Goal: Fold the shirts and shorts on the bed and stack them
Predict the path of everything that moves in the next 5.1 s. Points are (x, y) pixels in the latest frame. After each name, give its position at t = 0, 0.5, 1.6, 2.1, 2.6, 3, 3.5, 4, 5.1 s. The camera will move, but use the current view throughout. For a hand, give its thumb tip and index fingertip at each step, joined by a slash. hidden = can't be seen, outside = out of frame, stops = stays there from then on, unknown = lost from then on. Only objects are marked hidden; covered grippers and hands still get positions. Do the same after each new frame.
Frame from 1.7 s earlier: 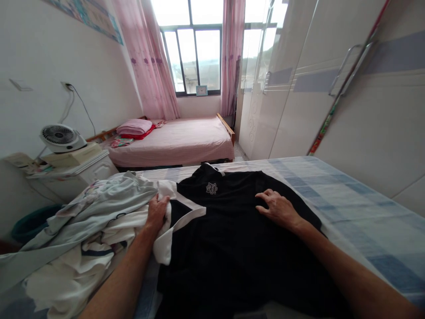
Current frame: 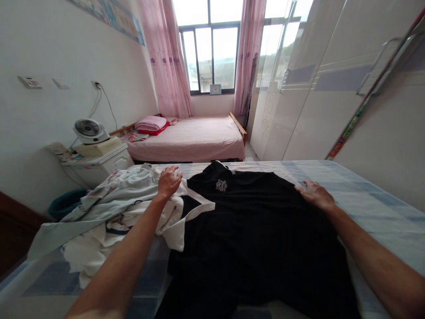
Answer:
black polo shirt with white collar: (256, 239) (254, 233) (250, 140) (251, 194) (250, 193) (246, 193) (248, 196) (248, 199) (250, 201)
left hand: (181, 174)/(180, 170) (187, 176)/(185, 179) (178, 140)/(177, 131) (187, 212)/(190, 202) (187, 195)/(188, 200) (195, 201)/(195, 196) (198, 209)/(199, 200) (197, 214)/(201, 200) (201, 207)/(203, 206)
right hand: (296, 186)/(303, 183) (296, 180)/(292, 184) (332, 140)/(328, 135) (334, 200)/(330, 193) (327, 195)/(322, 195) (299, 199)/(298, 199) (308, 206)/(306, 200) (321, 207)/(312, 198) (314, 208)/(304, 203)

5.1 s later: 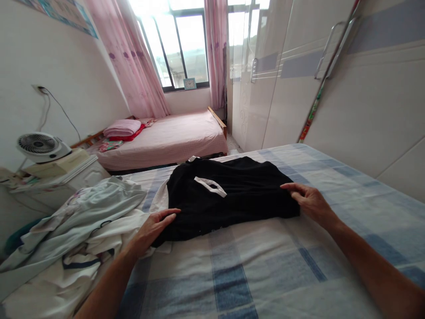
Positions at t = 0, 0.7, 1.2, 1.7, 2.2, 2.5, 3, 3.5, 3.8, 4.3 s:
left hand: (178, 214)/(182, 211) (184, 212)/(185, 202) (184, 208)/(185, 200) (168, 179)/(167, 176) (178, 175)/(179, 172) (166, 163)/(166, 162) (170, 170)/(171, 161) (186, 190)/(189, 183) (187, 232)/(191, 212) (195, 200)/(201, 197)
right hand: (287, 192)/(279, 188) (281, 186)/(279, 184) (279, 194)/(275, 183) (277, 167)/(274, 165) (250, 162)/(250, 161) (258, 145)/(256, 147) (240, 158)/(240, 150) (252, 176)/(248, 169) (238, 212)/(231, 196) (225, 186)/(222, 191)

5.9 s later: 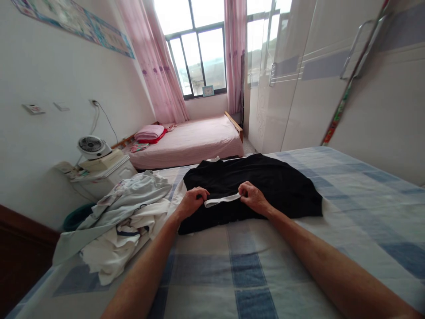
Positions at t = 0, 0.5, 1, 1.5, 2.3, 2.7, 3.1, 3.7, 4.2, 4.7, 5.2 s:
black polo shirt with white collar: (246, 191) (247, 188) (240, 193) (239, 200) (238, 200) (238, 198) (238, 196) (244, 199) stops
left hand: (204, 200)/(206, 202) (219, 204)/(219, 191) (196, 172)/(196, 172) (203, 166)/(199, 165) (201, 159)/(202, 155) (199, 156)/(202, 153) (199, 154)/(202, 150) (191, 189)/(199, 183) (195, 174)/(196, 174) (194, 177)/(194, 180) (193, 174)/(192, 173)
right hand: (244, 197)/(241, 196) (230, 202)/(227, 189) (259, 164)/(258, 158) (260, 156)/(258, 151) (261, 157)/(256, 151) (264, 151)/(262, 149) (265, 149)/(263, 147) (286, 180)/(282, 178) (283, 164)/(287, 172) (284, 165)/(288, 164) (285, 175)/(284, 173)

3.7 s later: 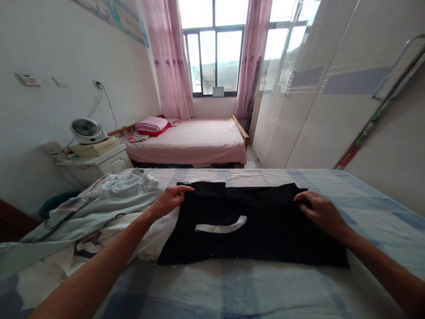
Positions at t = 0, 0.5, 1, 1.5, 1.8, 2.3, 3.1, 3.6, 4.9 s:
left hand: (184, 202)/(194, 195) (192, 182)/(193, 182) (189, 185)/(189, 188) (189, 182)/(188, 181) (192, 192)/(184, 201) (198, 212)/(200, 205) (206, 198)/(211, 189) (191, 194)/(190, 183) (182, 217)/(176, 223)
right hand: (301, 208)/(294, 205) (297, 186)/(299, 196) (298, 188)/(302, 187) (300, 202)/(297, 198) (283, 199)/(281, 202) (221, 201)/(220, 200) (251, 195)/(249, 185) (274, 199)/(275, 188) (218, 218)/(221, 200)

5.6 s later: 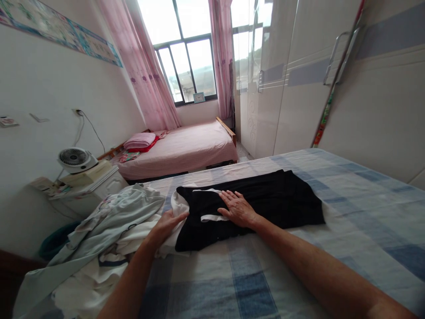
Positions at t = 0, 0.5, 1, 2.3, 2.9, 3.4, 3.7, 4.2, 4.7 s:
black polo shirt with white collar: (247, 206) (247, 204) (252, 201) (279, 194) (300, 184) (237, 149) (238, 219) (239, 215) (237, 215)
left hand: (190, 213)/(189, 214) (195, 216)/(195, 209) (211, 193)/(208, 185) (256, 190)/(244, 179) (240, 173)/(241, 171) (203, 131)/(206, 128) (202, 228)/(215, 222) (236, 207)/(235, 197) (224, 197)/(224, 189)
right hand: (218, 209)/(219, 195) (218, 207)/(219, 195) (234, 188)/(224, 189) (254, 216)/(259, 191) (300, 150)/(288, 148) (263, 127)/(257, 124) (284, 205)/(269, 194) unknown

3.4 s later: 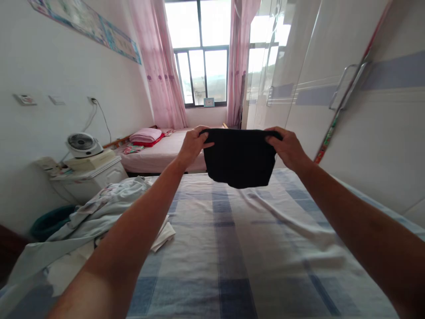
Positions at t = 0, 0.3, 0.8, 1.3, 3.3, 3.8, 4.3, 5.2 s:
black polo shirt with white collar: (239, 157) (231, 223) (232, 220) (230, 220) (231, 217) (232, 217) (230, 220) (229, 219)
left hand: (210, 137)/(213, 134) (196, 227)/(209, 223) (230, 213)/(231, 202) (220, 201)/(221, 193) (231, 236)/(232, 219) (231, 237)/(233, 219) (210, 213)/(211, 204) (199, 213)/(203, 212)
right hand: (266, 141)/(261, 137) (276, 216)/(264, 204) unknown

